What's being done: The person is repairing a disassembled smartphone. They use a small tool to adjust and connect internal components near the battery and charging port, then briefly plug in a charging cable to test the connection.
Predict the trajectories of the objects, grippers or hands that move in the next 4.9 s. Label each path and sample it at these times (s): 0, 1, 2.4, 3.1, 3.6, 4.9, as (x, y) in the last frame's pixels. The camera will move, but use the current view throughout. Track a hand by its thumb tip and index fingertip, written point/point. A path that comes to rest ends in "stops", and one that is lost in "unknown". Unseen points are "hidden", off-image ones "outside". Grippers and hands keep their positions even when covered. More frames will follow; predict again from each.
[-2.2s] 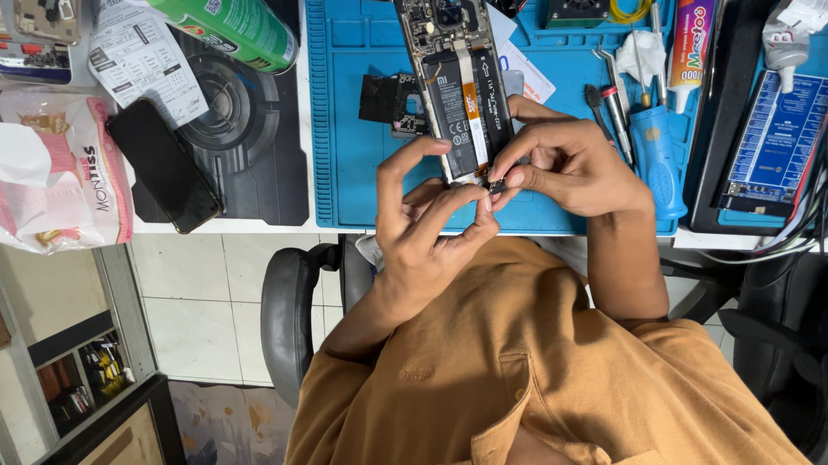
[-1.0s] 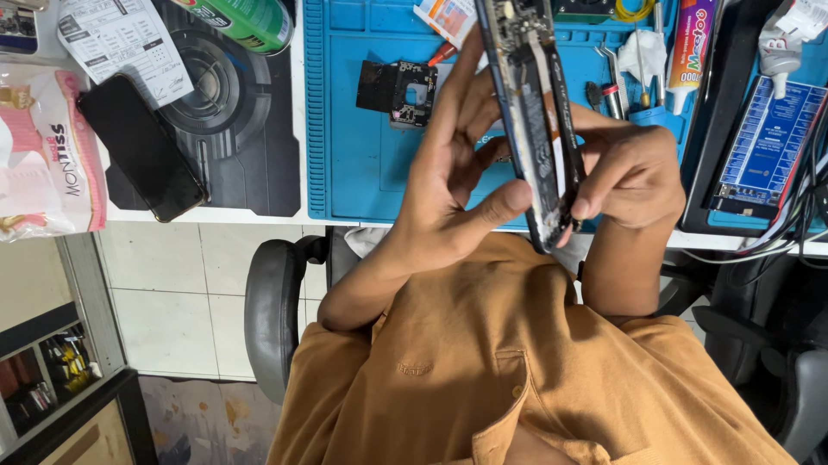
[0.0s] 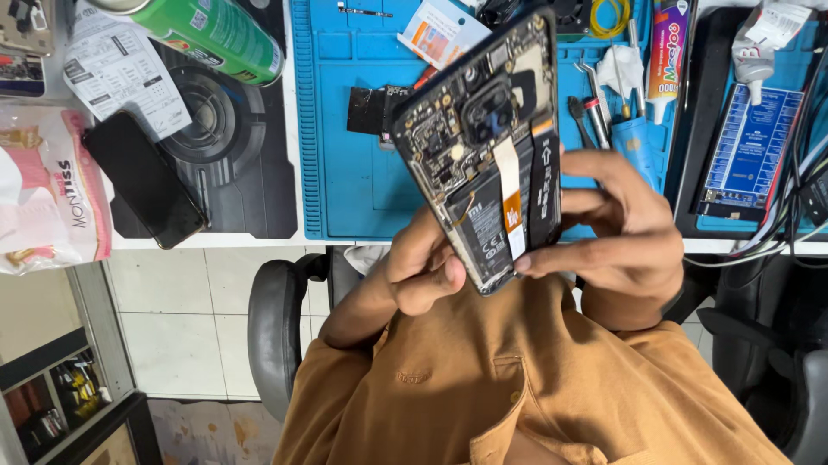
disassembled smartphone: (485, 155) (475, 158) (485, 172) (476, 172) (454, 137) (466, 132)
black flex ribbon cable: (545, 183) (524, 184) (538, 238) (535, 258) (503, 169) (511, 151)
left hand: (460, 265)/(485, 191) (432, 239)/(493, 149) (495, 259)/(463, 165) (494, 257)/(456, 161) (458, 272)/(428, 121) (493, 252)/(429, 118)
right hand: (542, 260)/(531, 246) (524, 259)/(532, 226) (534, 242)/(632, 232) (539, 282)/(637, 296) (495, 273)/(503, 223) (512, 256)/(506, 232)

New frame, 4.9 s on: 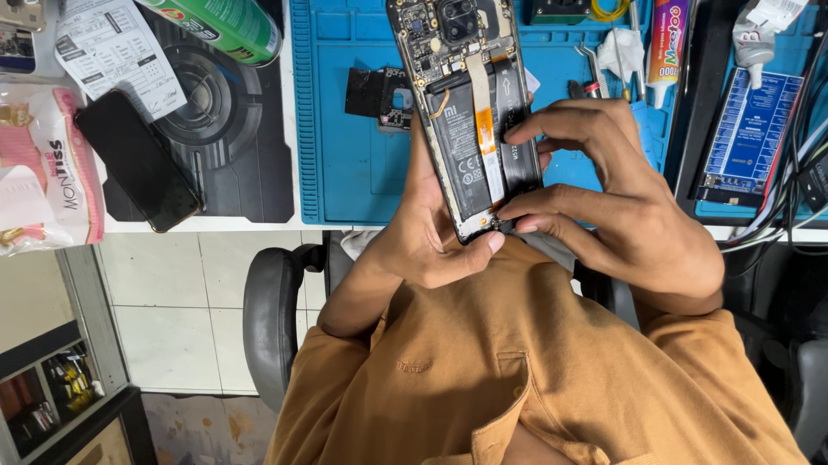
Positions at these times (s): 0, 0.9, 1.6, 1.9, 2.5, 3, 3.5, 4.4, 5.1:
disassembled smartphone: (467, 110) (470, 108) (477, 108) (478, 104) (478, 101) stops
black flex ribbon cable: (514, 129) (515, 125) (518, 132) (518, 132) (517, 126) (519, 115) (522, 116) (518, 112) (515, 123)
left hand: (494, 236)/(429, 95) (502, 233)/(426, 94) (502, 231)/(436, 94) (491, 228)/(441, 87) (491, 218)/(438, 85) (502, 217)/(448, 86) (499, 222)/(444, 83) (494, 216)/(431, 90) (487, 208)/(460, 76)
right hand: (514, 237)/(508, 212) (514, 223)/(512, 205) (531, 237)/(519, 207) (533, 233)/(519, 207) (533, 234)/(519, 208) (538, 230)/(524, 197) (526, 233)/(527, 196) (527, 233)/(513, 202) (532, 245)/(508, 213)

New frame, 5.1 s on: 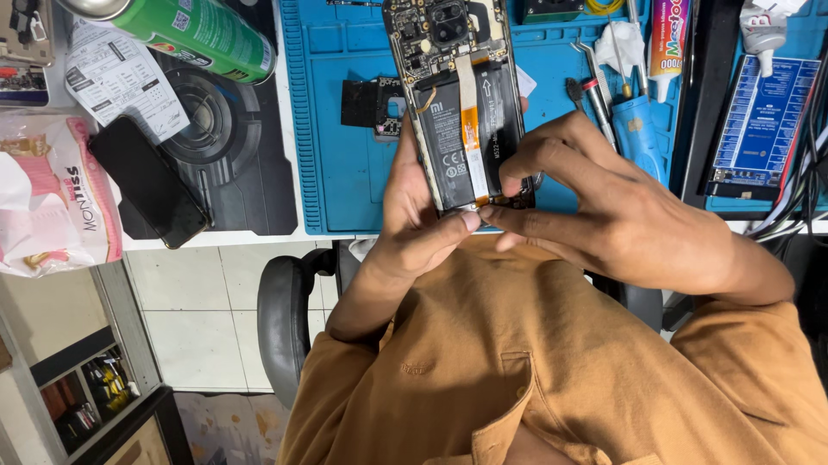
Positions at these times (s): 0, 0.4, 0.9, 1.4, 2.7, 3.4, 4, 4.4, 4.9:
disassembled smartphone: (458, 103) (459, 109) (447, 105) (441, 97) (436, 92) (424, 98) (426, 98) (467, 119) (492, 135)
black flex ribbon cable: (495, 127) (497, 131) (490, 128) (486, 120) (487, 112) (473, 117) (472, 121) (508, 157) (523, 172)
left hand: (474, 213)/(439, 83) (483, 218)/(456, 94) (484, 203)/(439, 90) (482, 190)/(427, 101) (479, 186)/(448, 120) (480, 191)/(433, 121) (486, 185)/(446, 122) (505, 213)/(451, 145) (518, 219)/(464, 161)
right hand: (520, 248)/(492, 217) (499, 244)/(499, 216) (521, 184)/(517, 161) (518, 178)/(519, 151) (512, 174)/(513, 138) (505, 189)/(510, 146) (504, 192)/(510, 150) (539, 135)/(542, 61) (530, 130)/(531, 115)

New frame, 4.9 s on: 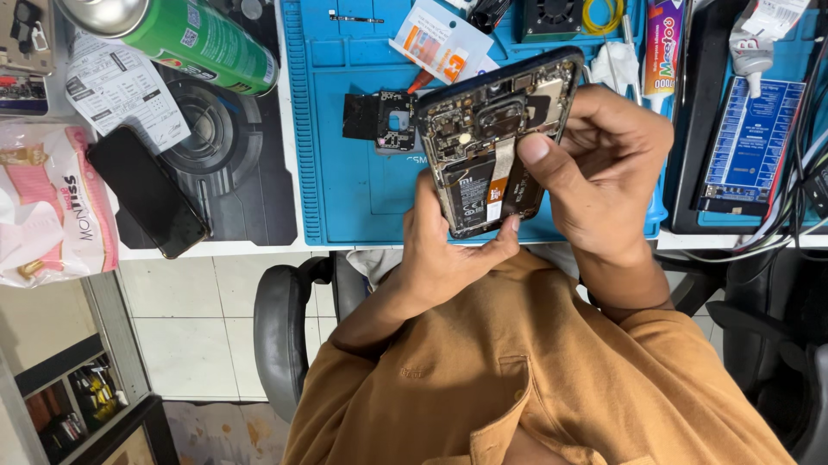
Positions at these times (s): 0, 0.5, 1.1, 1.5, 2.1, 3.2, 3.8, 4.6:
disassembled smartphone: (495, 145) (502, 128) (510, 83) (510, 78) (512, 72) (497, 113) (499, 132) (501, 130)
black flex ribbon cable: (525, 181) (528, 167) (532, 122) (531, 111) (537, 101) (519, 116) (524, 146) (521, 137)
left hand: (518, 226)/(467, 169) (523, 212)/(491, 160) (514, 183)/(500, 139) (507, 172)/(503, 136) (514, 171)/(508, 128) (532, 183)/(526, 160) (538, 210)/(521, 173) (532, 205)/(506, 179)
right hand: (533, 140)/(534, 125) (538, 115)/(541, 114) (548, 43)/(545, 63) (547, 37)/(542, 47) (563, 21)/(555, 30) (524, 69)/(503, 75) (521, 86)/(507, 99) (522, 74)/(488, 93)

